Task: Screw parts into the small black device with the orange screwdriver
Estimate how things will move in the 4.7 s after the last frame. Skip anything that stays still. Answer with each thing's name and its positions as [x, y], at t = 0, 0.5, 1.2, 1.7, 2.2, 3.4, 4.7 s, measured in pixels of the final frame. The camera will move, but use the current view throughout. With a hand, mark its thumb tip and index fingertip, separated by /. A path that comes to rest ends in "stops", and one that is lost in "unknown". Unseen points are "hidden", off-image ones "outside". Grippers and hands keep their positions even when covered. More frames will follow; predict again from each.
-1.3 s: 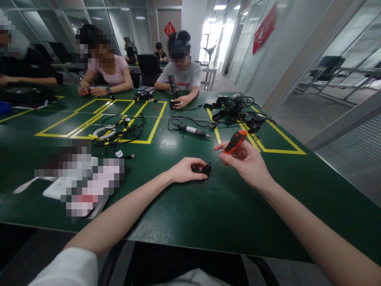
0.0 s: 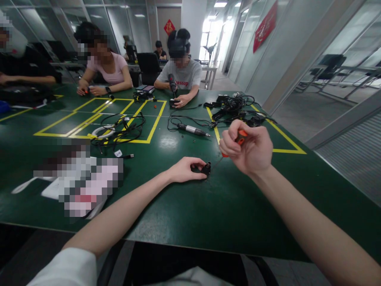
orange and black screwdriver: [236, 143] [232, 140] [242, 147] [228, 145] [226, 149] [242, 146] [219, 151]
right hand: [239, 123]/[237, 140] [234, 126]/[233, 136] [253, 128]/[243, 148] [235, 127]/[223, 150] [233, 135]/[222, 150] [223, 140]/[228, 154] [202, 162]/[212, 163]

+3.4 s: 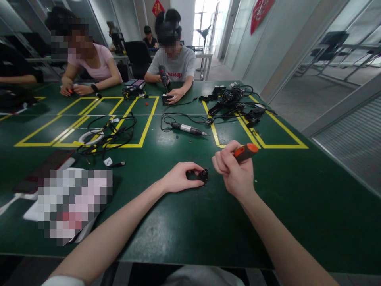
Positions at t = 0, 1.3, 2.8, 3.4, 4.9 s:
orange and black screwdriver: [241, 154] [216, 155] [225, 150] [226, 152] [216, 148]
right hand: [220, 148]/[226, 161] [197, 170]/[209, 168] [210, 167]/[207, 175] [209, 174]/[212, 169] [212, 165]/[207, 166]

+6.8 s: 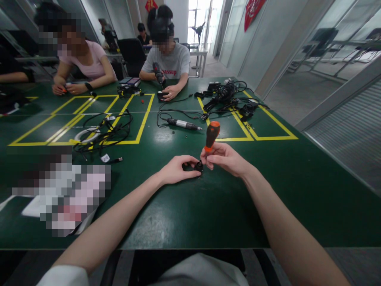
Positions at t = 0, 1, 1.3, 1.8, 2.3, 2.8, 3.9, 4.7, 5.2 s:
orange and black screwdriver: [211, 138] [214, 144] [213, 140] [214, 143] [216, 144] [220, 146] [213, 141] [217, 143] [216, 143]
right hand: [205, 159]/[202, 155] [205, 162]/[205, 160] [205, 161]/[203, 157] [204, 164]/[204, 160] [204, 165]/[205, 161] [204, 166]/[207, 162] [206, 160]/[202, 159] stops

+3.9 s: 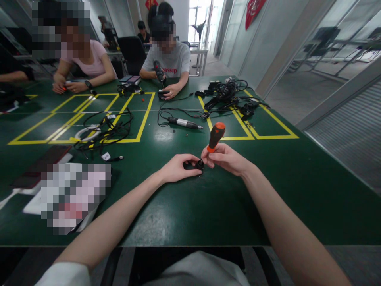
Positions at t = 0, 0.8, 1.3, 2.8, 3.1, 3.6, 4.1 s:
orange and black screwdriver: [214, 139] [218, 142] [217, 142] [215, 141] [217, 142] [219, 146] [212, 143]

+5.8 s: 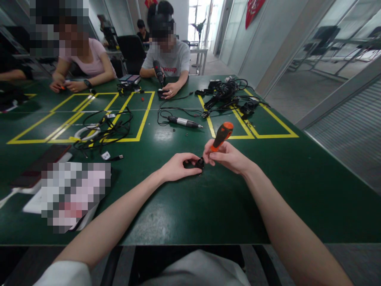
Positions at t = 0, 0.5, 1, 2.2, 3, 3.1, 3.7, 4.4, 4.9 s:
orange and black screwdriver: [220, 137] [214, 136] [215, 137] [217, 139] [212, 134] [214, 139] [214, 134] [211, 142] [210, 138]

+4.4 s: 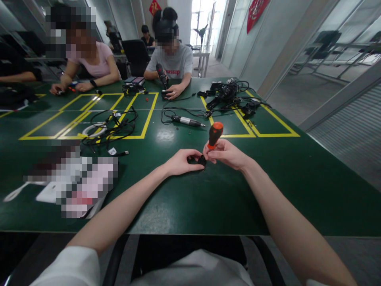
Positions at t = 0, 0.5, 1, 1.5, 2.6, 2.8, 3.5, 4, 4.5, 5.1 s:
orange and black screwdriver: [214, 137] [213, 133] [209, 117] [207, 144] stops
small black device: [197, 160] [197, 160] [199, 159] [198, 157] [190, 154] [192, 156] [201, 150] [205, 149] [204, 151] [204, 156]
black plastic cap: hidden hidden hidden hidden [195, 155] [196, 158] [200, 158] [203, 157] [204, 158] [204, 163]
left hand: [204, 168]/[204, 160] [204, 168]/[204, 159] [204, 166]/[204, 161] [205, 164]/[198, 164] [190, 161]/[185, 155] [193, 162]/[188, 154] [205, 161]/[199, 151] [213, 152]/[202, 144] [215, 148]/[197, 144] [215, 157]/[199, 146]
right hand: [207, 156]/[206, 154] [208, 151]/[205, 154] [207, 136]/[208, 140] [218, 150]/[220, 153] [212, 153]/[207, 148] [212, 153]/[207, 151] [212, 153]/[208, 153] [206, 159]/[203, 148] [204, 161]/[210, 147] [204, 167]/[213, 158]

